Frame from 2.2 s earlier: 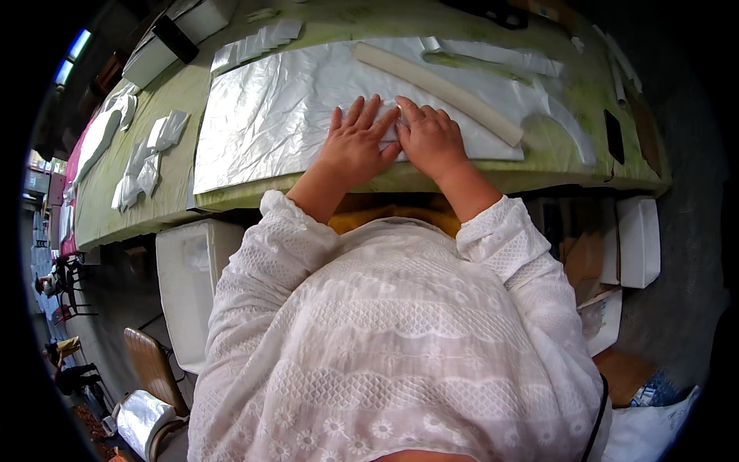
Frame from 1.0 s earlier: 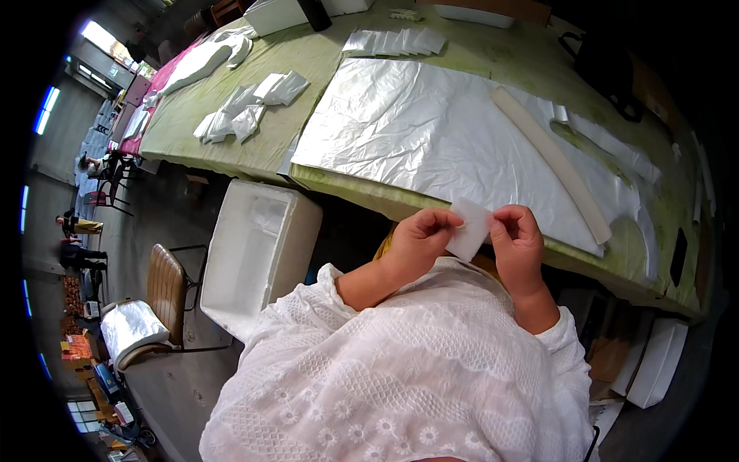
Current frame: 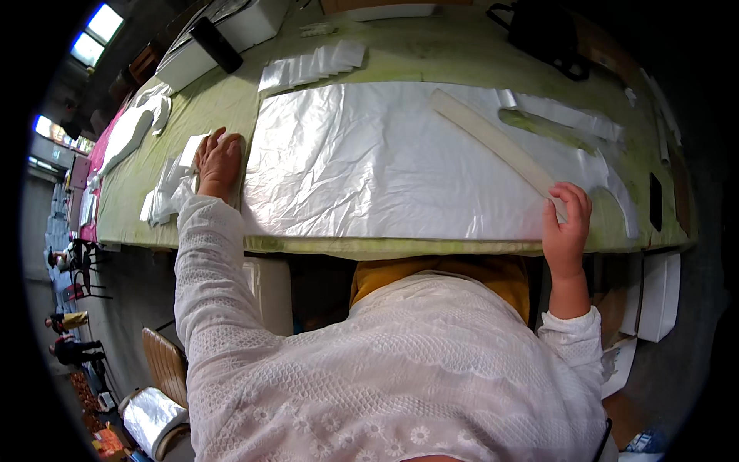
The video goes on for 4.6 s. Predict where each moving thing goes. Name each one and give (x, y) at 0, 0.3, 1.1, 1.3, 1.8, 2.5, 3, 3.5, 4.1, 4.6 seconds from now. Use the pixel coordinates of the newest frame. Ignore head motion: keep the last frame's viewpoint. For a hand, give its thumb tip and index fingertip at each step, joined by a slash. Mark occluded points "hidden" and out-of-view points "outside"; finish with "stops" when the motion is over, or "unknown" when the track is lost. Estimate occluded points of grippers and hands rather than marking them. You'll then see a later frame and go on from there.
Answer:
cream plastic tube: (502, 144) (506, 155) (494, 187) (494, 187) (494, 187) (482, 183) (437, 181) (435, 183) (394, 178) (291, 178)
white plastic bag: (404, 159) (404, 159) (463, 167) (455, 169) (421, 156) (426, 161) (428, 164) (429, 157) (394, 160) (294, 156)
left hand: (233, 145)/(231, 135) (256, 106)/(242, 90) (524, 239)/(547, 214) (546, 236)/(551, 199) (380, 120)/(367, 106) (459, 191)/(461, 155) (461, 201)/(460, 177) (443, 206)/(432, 171) (417, 213)/(414, 192) (291, 212)/(285, 173)
right hand: (548, 202)/(554, 189) (542, 228)/(550, 192) (579, 194)/(589, 179) (574, 178)/(588, 157) (505, 249)/(509, 230) (473, 277)/(470, 252) (484, 200)/(488, 175) (439, 137)/(447, 104) (433, 269)/(427, 263) (453, 284)/(448, 282)

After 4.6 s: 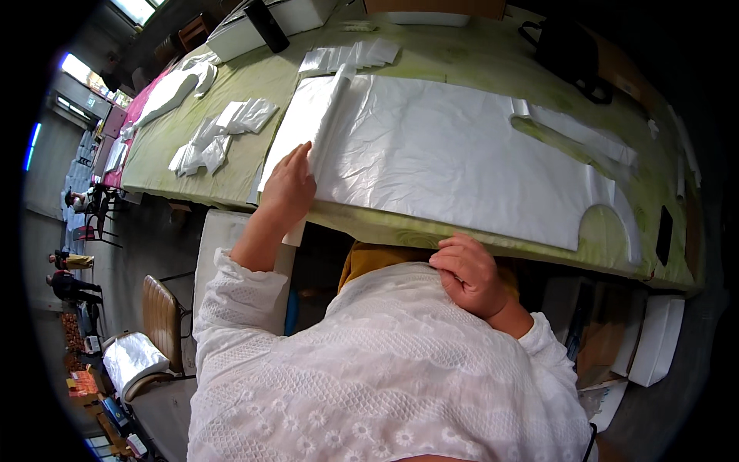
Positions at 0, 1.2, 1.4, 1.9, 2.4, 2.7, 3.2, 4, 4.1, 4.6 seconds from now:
cream plastic tube: (316, 150) (397, 158) (430, 162) (467, 179) (511, 243) (489, 158) (500, 137) (504, 149) stops
white plastic bag: (323, 133) (391, 126) (425, 135) (440, 111) (413, 120) (416, 164) (435, 190) (438, 205) (442, 210) (445, 173)
left hand: (310, 177)/(311, 142) (394, 124)/(398, 123) (443, 150)/(409, 123) (452, 110)/(427, 87) (418, 105)/(420, 96) (430, 143)/(434, 138) (427, 250)/(433, 242) (410, 223)/(432, 193) (419, 226)/(435, 196) (430, 191)/(423, 189)
right hand: (444, 267)/(438, 262) (411, 243)/(427, 198) (428, 229)/(450, 195) (485, 280)/(497, 234) (539, 337)/(543, 291) (528, 238)/(538, 199) (538, 195)/(540, 163) (449, 225)/(439, 207) (451, 216)/(447, 203) (457, 184)/(461, 189)

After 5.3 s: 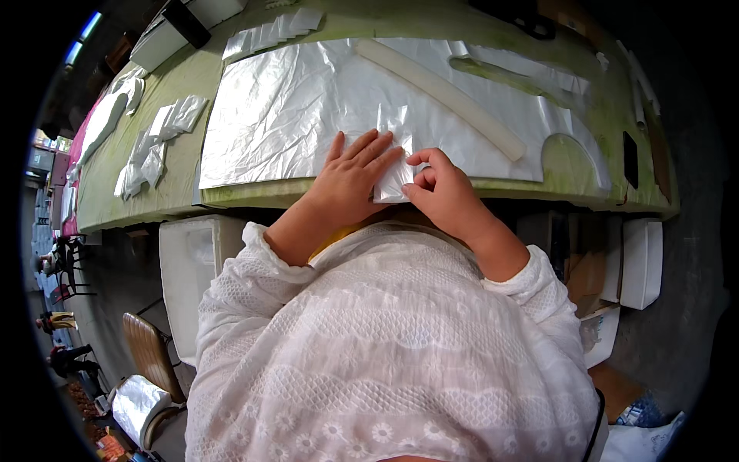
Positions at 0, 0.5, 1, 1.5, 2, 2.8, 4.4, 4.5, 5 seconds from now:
white plastic bag: (394, 162) (401, 148) (405, 142) (396, 134) (321, 193) (199, 113) (201, 103) stops
white plastic bag: (358, 106) (358, 106) (358, 106) (358, 106) (358, 106) (358, 106) (382, 115) (382, 116) (381, 110)
left hand: (388, 199)/(399, 147) (381, 163)/(380, 157) (394, 152)/(397, 124) (391, 205)/(388, 179) (315, 187)/(304, 166) (202, 105)/(202, 95) (501, 165)/(498, 151) (499, 156)/(498, 143) (514, 119)/(499, 99)
right hand: (410, 188)/(412, 165) (422, 164)/(421, 158) (415, 142)/(422, 139) (417, 146)/(415, 122) (418, 189)/(408, 176) (421, 193)/(410, 183) (516, 196)/(514, 189) (524, 195)/(522, 188) (519, 123)/(529, 93)

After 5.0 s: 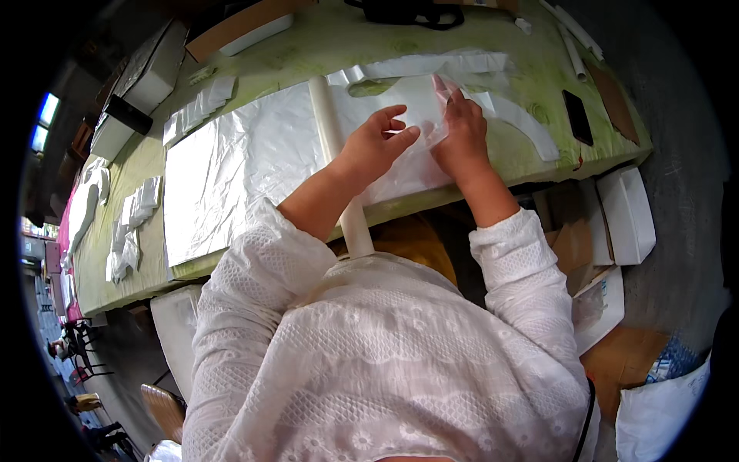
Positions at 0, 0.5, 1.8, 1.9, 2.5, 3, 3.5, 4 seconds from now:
cream plastic tube: (336, 162) (336, 162) (317, 169) (314, 173) (296, 177) (283, 183) (218, 202) (180, 218)
white plastic bag: (306, 156) (310, 140) (309, 151) (315, 150) (308, 154) (291, 153) (225, 178) (182, 196)
left hand: (414, 129)/(401, 111) (249, 121)/(253, 116) (326, 175)/(331, 151) (324, 180)/(325, 160) (303, 197)/(285, 165) (299, 178)/(306, 165) (230, 226)/(227, 193) (195, 219)/(166, 209)
right hand: (429, 128)/(427, 94) (402, 157)/(404, 134) (338, 211)/(332, 194) (346, 183)/(341, 165) (302, 137)/(301, 111) (280, 221)/(271, 212) (325, 260)/(312, 259) (336, 261)/(324, 259)

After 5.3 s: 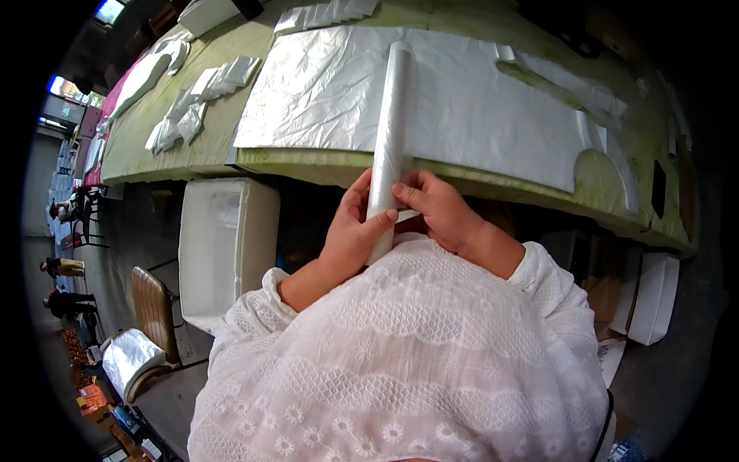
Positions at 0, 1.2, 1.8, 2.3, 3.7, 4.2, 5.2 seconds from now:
cream plastic tube: (387, 156) (470, 156) (492, 106) (496, 88) (503, 102) stops
white plastic bag: (390, 133) (426, 76) (413, 125) (426, 136) (447, 147) (443, 115) (440, 113)
left hand: (395, 211)/(382, 170) (423, 50)/(416, 40) (431, 92)/(432, 86) (423, 218)/(432, 211) (432, 182)/(446, 146) (428, 144)/(421, 101) (460, 161)/(445, 102)
right hand: (397, 181)/(392, 188) (494, 240)/(484, 220) (531, 194)/(542, 155) (533, 144)/(538, 110) (457, 162)/(455, 152) (451, 130)/(457, 134) (451, 123)/(460, 119)

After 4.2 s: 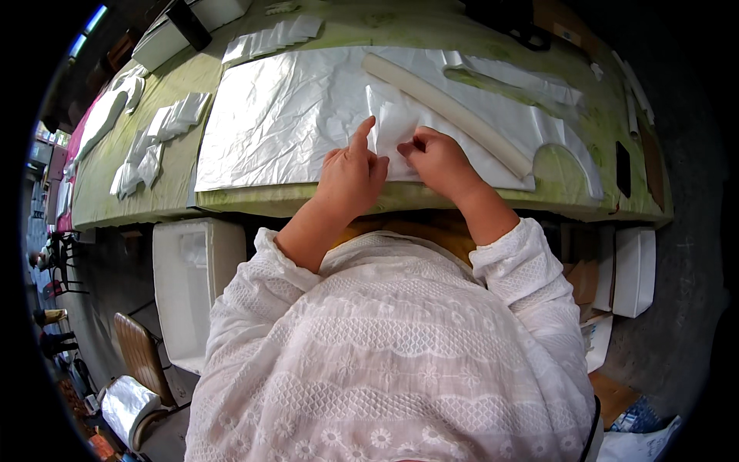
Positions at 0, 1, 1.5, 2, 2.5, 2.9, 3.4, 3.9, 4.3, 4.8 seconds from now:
white plastic bag: (394, 133) (391, 131) (407, 176) (410, 145) (418, 149) (411, 150) (397, 220) (224, 115) (205, 108) (197, 110)
left hand: (381, 164)/(370, 122) (416, 177)/(396, 119) (386, 209)/(412, 170) (392, 153)/(386, 154) (412, 170)/(414, 135) (385, 212)/(382, 197) (385, 200)/(389, 191) (211, 125)/(212, 110) (198, 103)/(204, 94) (205, 109)/(211, 101)
right hand: (403, 147)/(410, 150) (402, 139)/(412, 133) (433, 195)/(425, 176) (426, 159)/(432, 142) (428, 161)/(437, 128) (418, 160)/(423, 139) (407, 197)/(409, 182) (407, 189)/(409, 182) (442, 180)/(446, 174) (503, 154)/(505, 139)

